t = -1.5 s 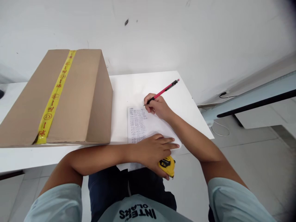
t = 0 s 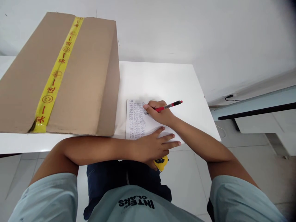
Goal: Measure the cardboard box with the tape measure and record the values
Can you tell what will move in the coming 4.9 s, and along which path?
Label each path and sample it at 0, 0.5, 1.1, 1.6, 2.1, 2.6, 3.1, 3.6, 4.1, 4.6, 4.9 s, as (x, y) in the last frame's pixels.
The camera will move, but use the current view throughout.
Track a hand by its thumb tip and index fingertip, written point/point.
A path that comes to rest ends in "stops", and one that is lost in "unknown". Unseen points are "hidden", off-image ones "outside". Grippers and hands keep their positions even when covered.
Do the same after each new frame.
right hand: (142, 104)/(153, 113) (141, 106)/(153, 113) (142, 106)/(154, 113) (142, 106)/(156, 113) (144, 105)/(158, 112) (144, 106)/(159, 112) (147, 104)/(160, 111) stops

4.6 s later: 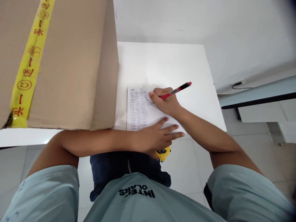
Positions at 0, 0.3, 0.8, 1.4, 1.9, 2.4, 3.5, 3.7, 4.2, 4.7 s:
yellow tape measure: (163, 153) (162, 153) (136, 171) (95, 199) (112, 208) (125, 185) (187, 91) (156, 83) (123, 84) (124, 91)
red and black pen: (172, 93) (169, 91) (164, 94) (148, 75) (152, 72) stops
left hand: (158, 151)/(164, 142) (157, 152)/(164, 142) outside (83, 206)/(101, 175) (125, 211)/(102, 196) (121, 196)/(116, 185) outside outside outside outside
right hand: (146, 93)/(164, 99) (148, 92)/(163, 98) (150, 83)/(147, 77) (164, 75)/(159, 72) (124, 199)/(109, 183) (122, 194)/(124, 177) (192, 118)/(185, 73) (153, 106)/(154, 69) (115, 104)/(122, 71) (114, 113)/(147, 49)

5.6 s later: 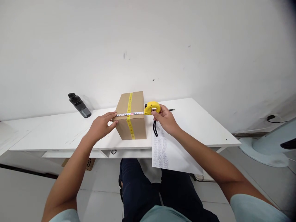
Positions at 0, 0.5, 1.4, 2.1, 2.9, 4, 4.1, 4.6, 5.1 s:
cardboard box with yellow tape: (130, 115) (130, 115) (129, 113) (125, 131) (128, 126) stops
yellow tape measure: (152, 108) (154, 136) (188, 177) (176, 169) (162, 165) (179, 116) (174, 131) (172, 136) (176, 114)
left hand: (116, 122)/(117, 115) (129, 144)/(129, 142) (143, 119)/(138, 111) (102, 153)/(101, 145) (152, 180)/(150, 170) (118, 159)/(109, 150) (143, 168)/(137, 159) (102, 142)/(105, 140) (81, 134)/(80, 133)
right hand: (151, 111)/(152, 105) (153, 140)/(152, 133) (196, 174)/(185, 176) (182, 167)/(171, 166) (160, 167)/(164, 157) (171, 120)/(178, 115) (169, 137)/(174, 128) (167, 148)/(172, 132) (172, 120)/(173, 111)

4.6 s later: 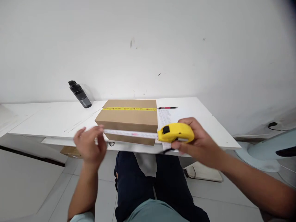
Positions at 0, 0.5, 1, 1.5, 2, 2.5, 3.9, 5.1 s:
yellow tape measure: (176, 133) (182, 111) (183, 117) (173, 118) (175, 117) (172, 116) (175, 118) (173, 115)
left hand: (101, 133)/(104, 131) (80, 123)/(79, 122) (94, 118)/(94, 116) (98, 124)/(100, 117) (97, 122)/(100, 115) (92, 123)/(99, 114) (94, 125)/(100, 117) (97, 119)/(100, 120)
right hand: (170, 145)/(176, 129) (176, 116)/(178, 108) (177, 124)/(180, 115) (167, 125)/(169, 116) (169, 126)/(171, 115) (167, 122)/(168, 114) (170, 126)/(175, 118) (168, 121)/(169, 110)

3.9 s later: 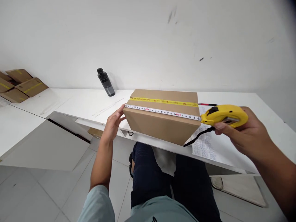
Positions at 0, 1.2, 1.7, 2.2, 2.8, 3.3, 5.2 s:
cardboard box with yellow tape: (163, 116) (163, 116) (163, 116) (163, 116) (163, 116) (160, 112) (170, 112)
yellow tape measure: (226, 117) (221, 112) (223, 113) (261, 133) (180, 174) (171, 153) (208, 152)
left hand: (119, 112)/(124, 104) (121, 106)/(123, 108) (126, 108)/(123, 105) (126, 136)/(123, 132) (173, 185)/(168, 167) (123, 126)/(125, 121) unknown
right hand: (212, 125)/(221, 116) (212, 119)/(214, 105) (214, 119)/(217, 106) (236, 142)/(248, 118) (181, 176)/(181, 164) (171, 152)/(179, 139) (210, 156)/(220, 148)

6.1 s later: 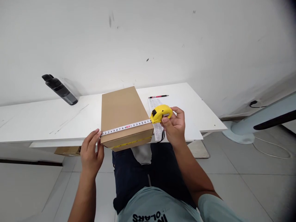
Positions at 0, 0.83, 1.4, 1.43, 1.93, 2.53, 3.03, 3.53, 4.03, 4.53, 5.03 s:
cardboard box with yellow tape: (125, 117) (125, 117) (125, 117) (125, 117) (125, 117) (125, 117) (125, 117) (120, 102) (117, 103) stops
yellow tape measure: (161, 113) (162, 114) (162, 114) (162, 115) (162, 115) (155, 154) (166, 152) (174, 114) (173, 113) (174, 115) (176, 117)
red and black pen: (158, 96) (158, 96) (158, 96) (158, 96) (158, 96) (158, 96) (158, 96) (159, 95) (179, 93) (170, 96) (170, 97)
sheet of paper with handwriting: (173, 118) (173, 118) (173, 118) (173, 118) (173, 118) (173, 118) (173, 118) (168, 117) stops
left hand: (100, 142)/(101, 132) (105, 140)/(101, 134) (105, 140)/(100, 130) (105, 139)/(100, 130) (106, 139)/(100, 130) (138, 161)/(138, 163) (173, 164)/(165, 140) (180, 120)/(176, 113) (179, 120)/(176, 108) (179, 118)/(175, 112) (181, 120)/(175, 114)
right hand: (163, 117)/(170, 110) (162, 118)/(171, 111) (162, 119)/(171, 112) (162, 119)/(171, 112) (162, 119)/(171, 112) (160, 158)/(167, 137) (167, 141)/(164, 137) (165, 95)/(165, 96) (168, 88)/(167, 92) (158, 96)/(161, 102) (159, 98)/(161, 103)

